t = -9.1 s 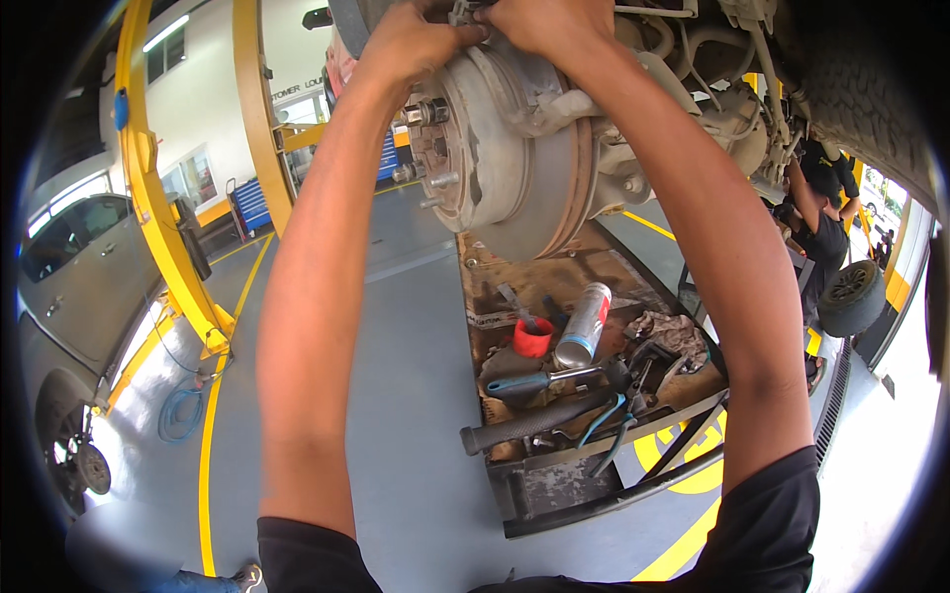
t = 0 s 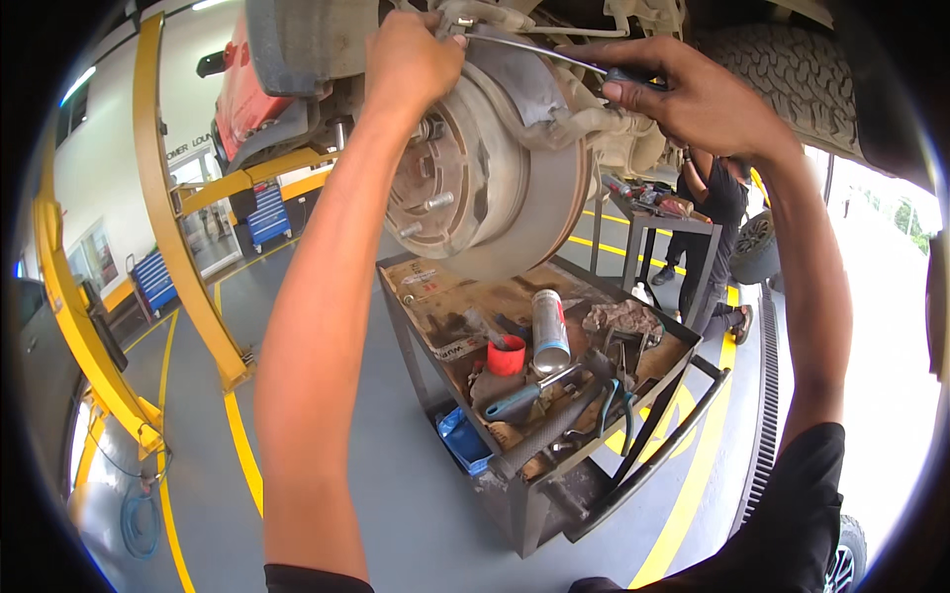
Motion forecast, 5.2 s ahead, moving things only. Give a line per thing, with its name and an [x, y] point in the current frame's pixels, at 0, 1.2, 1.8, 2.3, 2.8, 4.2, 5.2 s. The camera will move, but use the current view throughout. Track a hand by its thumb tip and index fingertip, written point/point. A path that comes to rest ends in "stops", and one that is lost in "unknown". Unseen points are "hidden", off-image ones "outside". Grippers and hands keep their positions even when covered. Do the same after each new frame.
screwdriver with teal and black handle: [591, 67] [569, 99] [589, 125] [588, 123] [588, 128] [581, 132] [542, 32]
small metal brake pad clip: [462, 27] [460, 42] [470, 53] [474, 53] [471, 60] hidden [456, 55]
left hand: [457, 34]/[438, 19] [453, 62]/[436, 27] [470, 75]/[451, 37] [472, 78]/[455, 38] [470, 84]/[442, 47] [471, 83]/[440, 53] [452, 71]/[433, 40]
right hand: [606, 90]/[588, 53] [620, 136]/[573, 83] [637, 174]/[584, 102] [632, 166]/[582, 103] [622, 161]/[587, 116] [625, 174]/[579, 118] [487, 55]/[512, 56]

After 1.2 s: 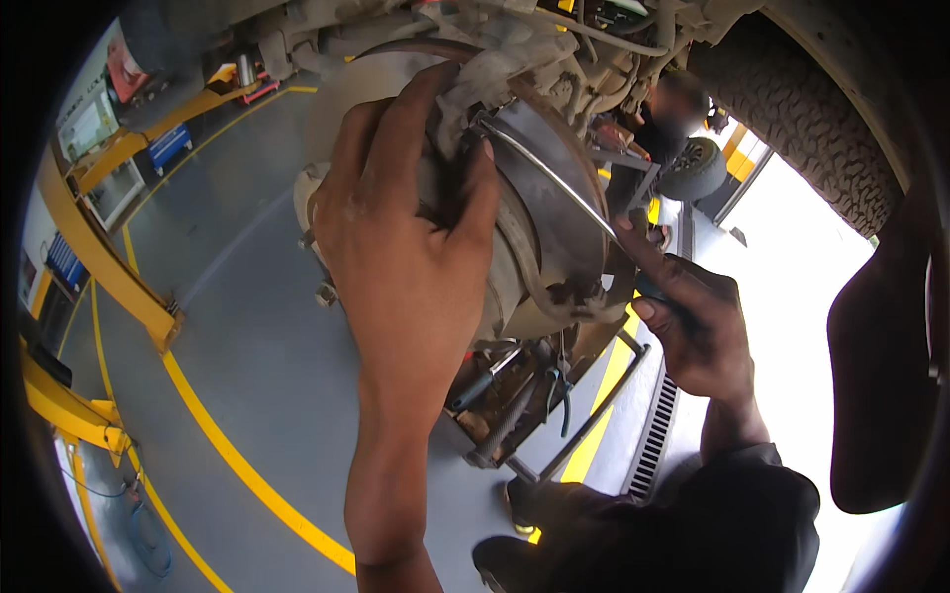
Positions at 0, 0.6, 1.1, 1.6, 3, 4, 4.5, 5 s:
screwdriver with teal and black handle: [606, 228] [610, 241] [612, 251] [608, 249] [601, 259] [618, 140] [601, 97] [573, 76]
small metal brake pad clip: [487, 116] [497, 132] [503, 132] [494, 142] hidden [475, 137] hidden hidden
left hand: [469, 150]/[447, 71] [488, 165]/[467, 86] [490, 170]/[474, 92] [485, 178]/[447, 99] [489, 182]/[443, 111] [461, 154]/[431, 81] [472, 177]/[443, 104] [464, 162]/[442, 91]
right hand: [641, 300]/[622, 229] [637, 315]/[621, 239] [638, 326]/[620, 254] [631, 315]/[616, 252] [631, 342]/[610, 264] [540, 194]/[560, 156] [518, 148]/[532, 132] [509, 124]/[530, 130]

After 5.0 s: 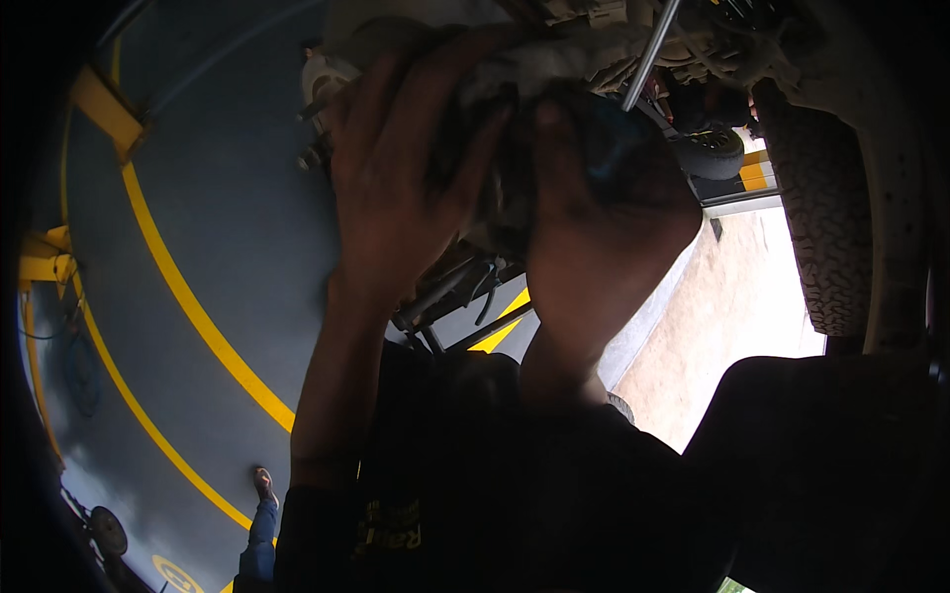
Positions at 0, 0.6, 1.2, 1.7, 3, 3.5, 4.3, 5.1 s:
screwdriver with teal and black handle: [632, 98] [631, 137] [610, 135] [606, 147] [622, 202] [663, 214] [672, 237] [515, 293]
left hand: [492, 109]/[504, 45] [492, 110]/[505, 47] [476, 112]/[486, 48] [476, 133]/[465, 97] [487, 122]/[466, 105] [472, 131]/[488, 65] [501, 140]/[494, 72] [485, 128]/[477, 71]
right hand: [550, 109]/[566, 118] [537, 123]/[575, 109] [519, 131]/[550, 109] [513, 137]/[547, 110] [508, 198]/[536, 172] [540, 215]/[574, 179] [582, 249]/[611, 193] [523, 334]/[530, 280]

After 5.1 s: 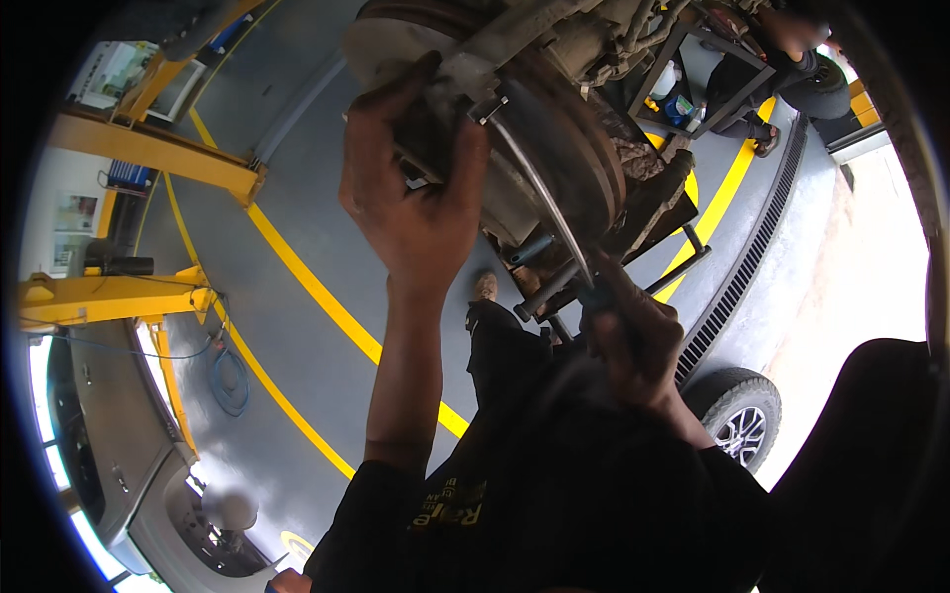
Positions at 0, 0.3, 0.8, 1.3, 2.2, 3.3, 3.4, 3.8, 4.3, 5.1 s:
screwdriver with teal and black handle: [583, 270] [581, 258] [562, 250] [545, 250] [529, 239] [512, 239] [517, 240] [526, 236] [553, 245] [571, 227]
small metal brake pad clip: [488, 110] [478, 108] [449, 104] [430, 87] [433, 86] [409, 103] [408, 104] [401, 116] [420, 113] [432, 109]
left hand: [471, 120]/[427, 79] [466, 109]/[420, 51] [451, 110]/[395, 53] [430, 93]/[366, 45] [405, 101]/[376, 104] [397, 121]/[350, 112] [393, 118]/[340, 113] [392, 127]/[341, 119] [397, 130]/[369, 116] [424, 115]/[379, 107]
right hand: [597, 313]/[598, 254] [593, 297]/[591, 244] [575, 294]/[583, 228] [559, 305]/[561, 240] [558, 300]/[554, 240] [549, 324]/[557, 245] [550, 319]/[553, 245] [560, 313]/[562, 239] [580, 311]/[577, 242] [605, 299]/[601, 233]

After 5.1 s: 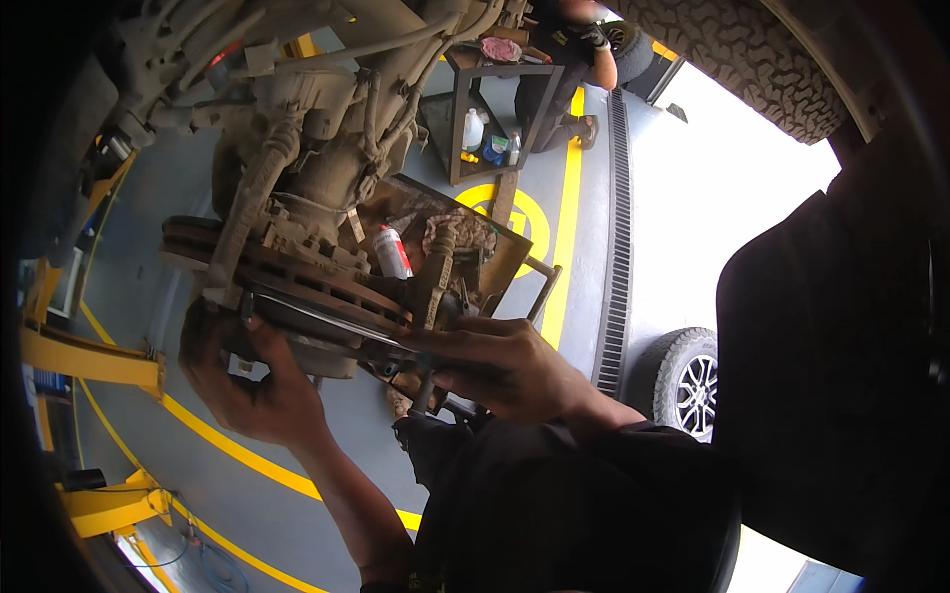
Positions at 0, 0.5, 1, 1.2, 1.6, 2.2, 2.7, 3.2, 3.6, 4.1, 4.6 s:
screwdriver with teal and black handle: [390, 341] [385, 339] [391, 346] [421, 349] [420, 337] [370, 356] [390, 366] [425, 339] [443, 330] [445, 332] [421, 353]
small metal brake pad clip: [248, 305] [244, 300] [245, 309] [267, 279] [266, 287] [241, 302] [244, 307] [266, 296] [279, 292] [272, 296] [262, 303]
left hand: [246, 309]/[217, 312] [246, 306]/[220, 316] [252, 307]/[229, 322] [266, 296]/[241, 307] [268, 292]/[238, 306] [242, 310]/[194, 291] [244, 314]/[196, 300] [266, 310]/[214, 289] [277, 305]/[218, 283] [275, 309]/[219, 289] [265, 307]/[207, 288]
right hand: [448, 381]/[413, 335] [442, 381]/[404, 333] [450, 382]/[417, 336] [454, 382]/[424, 337] [453, 380]/[428, 336] [428, 393]/[394, 347] [439, 398]/[411, 338] [455, 385]/[438, 329] [459, 369]/[457, 322] [469, 376]/[458, 324] [451, 383]/[432, 337]

